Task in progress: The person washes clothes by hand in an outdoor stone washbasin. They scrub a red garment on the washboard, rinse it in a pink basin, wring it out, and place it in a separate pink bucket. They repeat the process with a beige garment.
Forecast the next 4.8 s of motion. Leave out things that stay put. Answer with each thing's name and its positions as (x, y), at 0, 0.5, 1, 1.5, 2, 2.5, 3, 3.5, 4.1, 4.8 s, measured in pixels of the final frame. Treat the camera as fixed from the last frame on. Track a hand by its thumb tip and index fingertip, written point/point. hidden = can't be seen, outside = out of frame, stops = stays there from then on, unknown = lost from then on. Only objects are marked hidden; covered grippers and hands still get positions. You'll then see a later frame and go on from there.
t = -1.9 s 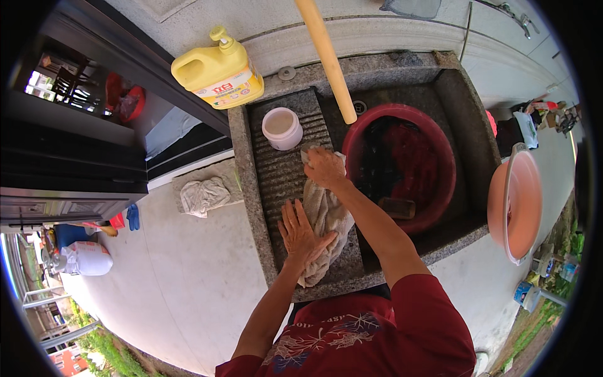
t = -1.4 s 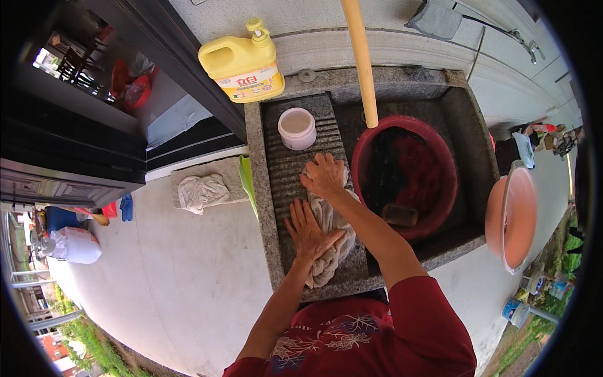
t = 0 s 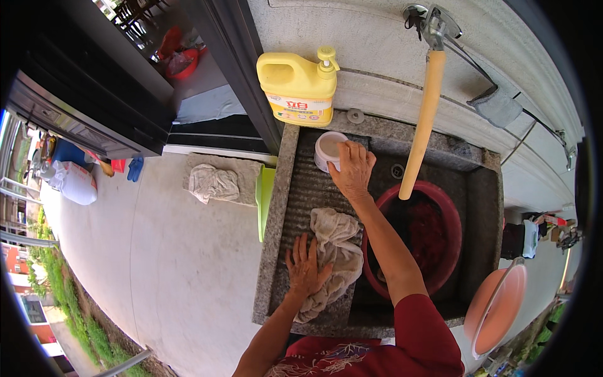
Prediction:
beige striped cloth: (334, 256) (337, 259) (331, 266) (325, 252) (331, 250) (329, 246) (324, 246) (327, 242) (327, 245) (325, 253)
left hand: (334, 263)/(313, 239) (333, 264)/(315, 239) (333, 261)/(316, 236) (333, 275)/(307, 240) (335, 284)/(308, 243) (322, 294)/(305, 268) (321, 276)/(313, 256) (323, 278)/(314, 263) (323, 276)/(314, 261) (325, 279)/(308, 256)
right hand: (332, 162)/(340, 148) (334, 161)/(333, 163) (334, 248)/(331, 240) (330, 229)/(332, 215) (334, 200)/(342, 192) (343, 184)/(341, 184) (333, 243)/(332, 223) (331, 167)/(335, 157) (344, 153)/(343, 160) (327, 216)/(330, 211)

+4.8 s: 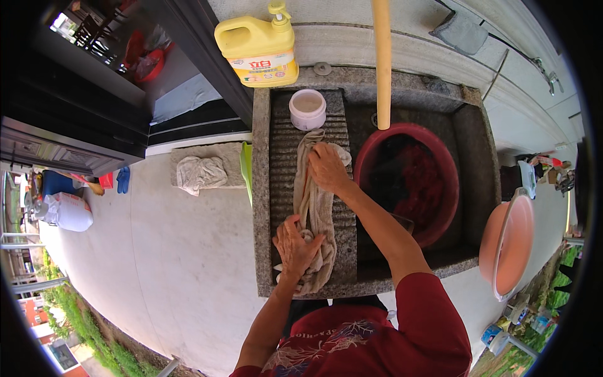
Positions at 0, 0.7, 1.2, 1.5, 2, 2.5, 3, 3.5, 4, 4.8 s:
beige striped cloth: (316, 212) (310, 202) (321, 208) (309, 253) (311, 254) (315, 255) (319, 252) (319, 254) (320, 254) (319, 216)
left hand: (322, 239)/(299, 218) (311, 236)/(293, 221) (320, 247)/(298, 219) (332, 249)/(309, 217) (334, 245)/(293, 208) (336, 243)/(298, 205) (340, 243)/(302, 208) (340, 242)/(299, 206) (343, 240)/(300, 204) (324, 223)/(296, 206)
right hand: (311, 174)/(312, 168) (305, 218)/(302, 199) (331, 144)/(338, 137) (301, 219)/(308, 219) (307, 226)/(315, 226) (308, 215)/(317, 214) (305, 202)/(313, 205) (304, 204)/(311, 204) (305, 201)/(314, 202) (315, 161)/(327, 153)

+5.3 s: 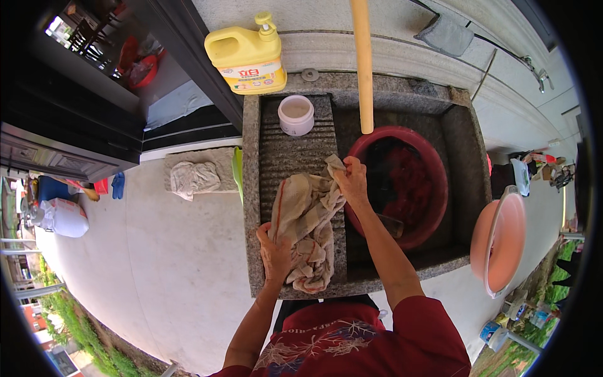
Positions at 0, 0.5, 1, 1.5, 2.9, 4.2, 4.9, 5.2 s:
beige striped cloth: (307, 221) (307, 213) (305, 214) (305, 205) (302, 225) (302, 220) (312, 213) (308, 214)
wooden scrub brush: (391, 226) (391, 226) (380, 221) (390, 213) (315, 198) (291, 213) (371, 163) (362, 180)
left hand: (287, 234)/(271, 224) (306, 230)/(286, 214) (282, 222)/(278, 215) (323, 228)/(324, 218) (317, 261)/(307, 265) (318, 259)/(309, 261) stops
right hand: (334, 171)/(340, 167) (312, 158)/(318, 152) (377, 227)/(376, 210) (381, 213)/(377, 197) (313, 208)/(306, 188) (295, 214)/(286, 193) (355, 171)/(365, 154) (356, 184)/(362, 169)

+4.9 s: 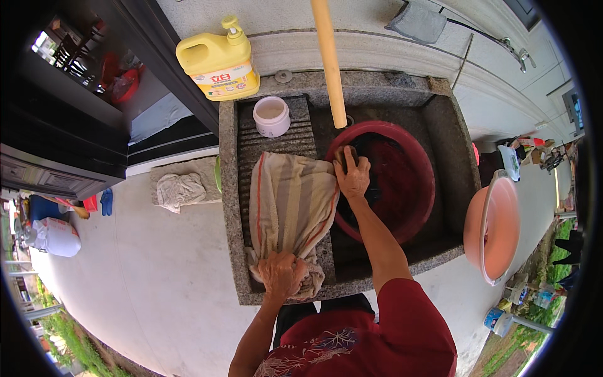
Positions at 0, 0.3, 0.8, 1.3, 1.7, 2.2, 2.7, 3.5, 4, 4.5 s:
beige striped cloth: (290, 217) (287, 218) (288, 218) (293, 223) (290, 224) (292, 218) (295, 230) (295, 223) (286, 215) (309, 207)
wooden scrub brush: (346, 160) (339, 180) (309, 160) (279, 157) (283, 162) (342, 181) (278, 186) (315, 203) (344, 192) (352, 187)
left hand: (299, 262)/(292, 265) (298, 264)/(289, 264) (313, 260)/(306, 249) (322, 272)/(314, 264) (320, 268)/(310, 259) (306, 245)/(289, 233) (287, 242)/(261, 219) (289, 195)/(276, 181) (330, 219)/(324, 205) (305, 186)/(314, 180)
right hand: (331, 170)/(339, 152) (335, 183)/(339, 168) (304, 177)/(301, 157) (277, 176)/(270, 156) (280, 178)/(276, 157) (340, 187)/(341, 170) (279, 203)/(271, 182) (315, 208)/(313, 186) (343, 196)/(347, 180) (366, 176)/(339, 169)

